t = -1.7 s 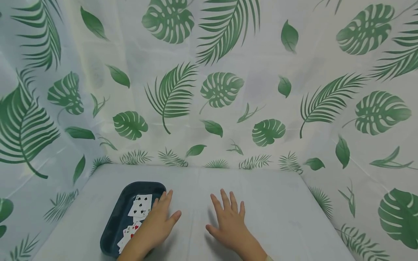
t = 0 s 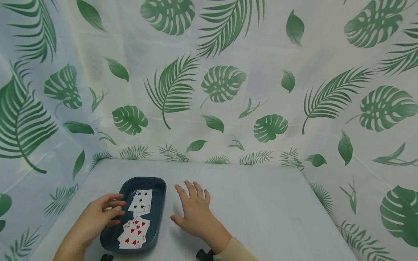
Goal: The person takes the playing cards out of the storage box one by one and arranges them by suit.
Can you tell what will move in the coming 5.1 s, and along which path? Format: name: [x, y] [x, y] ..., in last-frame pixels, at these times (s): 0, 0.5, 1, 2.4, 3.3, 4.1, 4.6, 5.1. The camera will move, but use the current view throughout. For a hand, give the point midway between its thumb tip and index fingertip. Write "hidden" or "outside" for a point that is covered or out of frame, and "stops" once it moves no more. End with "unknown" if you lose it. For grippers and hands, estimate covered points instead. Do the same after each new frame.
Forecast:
left hand: [130, 199] [115, 202] [119, 207] stops
right hand: [181, 200] [167, 198] [152, 196] [137, 197] stops

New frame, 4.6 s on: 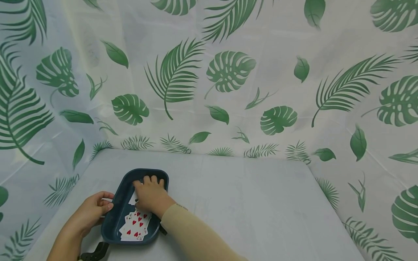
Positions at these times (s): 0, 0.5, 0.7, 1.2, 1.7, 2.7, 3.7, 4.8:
five of spades playing card: [135, 196] [135, 195] [135, 195] [134, 193] [134, 190] [152, 190] [179, 186] [184, 186]
right hand: [142, 193] [141, 191] [140, 191] [138, 190] [136, 187] [154, 188] [183, 184] [189, 184]

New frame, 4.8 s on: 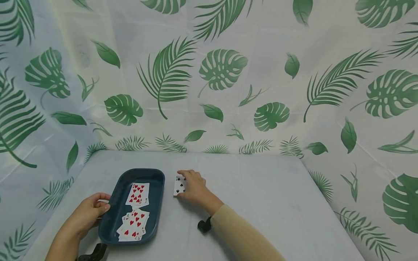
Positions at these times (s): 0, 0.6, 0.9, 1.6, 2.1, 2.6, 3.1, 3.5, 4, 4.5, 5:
right hand: [185, 182] [186, 181] [186, 180] [175, 176] [160, 184] [146, 191] [135, 194] [133, 192] [133, 192] [134, 193] [137, 194]

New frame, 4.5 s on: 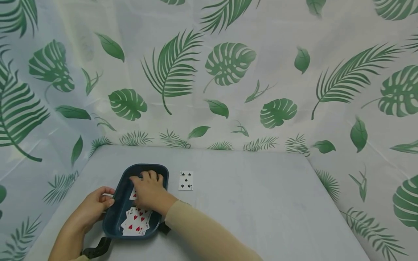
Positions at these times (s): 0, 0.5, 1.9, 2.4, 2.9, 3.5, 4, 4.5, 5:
ten of hearts playing card: [134, 193] [134, 192] [134, 191] [131, 193] [129, 193] [131, 193] [139, 192] [149, 191] [159, 191]
right hand: [138, 189] [141, 190] [141, 189] [137, 190] [134, 190] [136, 191] [143, 190] [152, 190] [163, 190]

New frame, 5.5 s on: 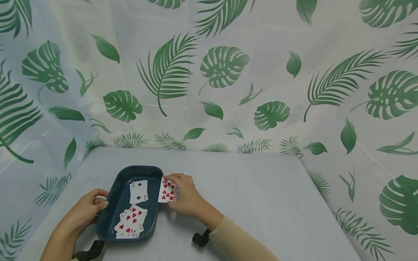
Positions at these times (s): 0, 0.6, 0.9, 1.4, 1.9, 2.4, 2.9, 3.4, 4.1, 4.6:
ten of hearts playing card: [168, 190] [181, 187] [186, 186] [193, 184] [198, 183] stops
right hand: [172, 189] [186, 185] [191, 184] [199, 182] [203, 181] [204, 181] [204, 181] [201, 179] [191, 176] [181, 178]

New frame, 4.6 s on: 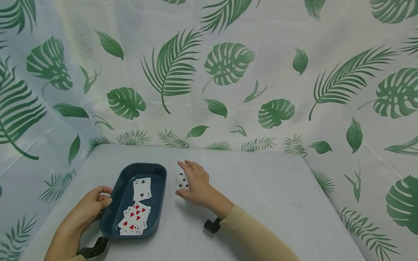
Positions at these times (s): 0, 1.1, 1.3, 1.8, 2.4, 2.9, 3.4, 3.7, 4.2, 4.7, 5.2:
right hand: [184, 176] [151, 186] [147, 187] [136, 191] [135, 190] [136, 189] [139, 191] [140, 192] [142, 190] [141, 194] [141, 194]

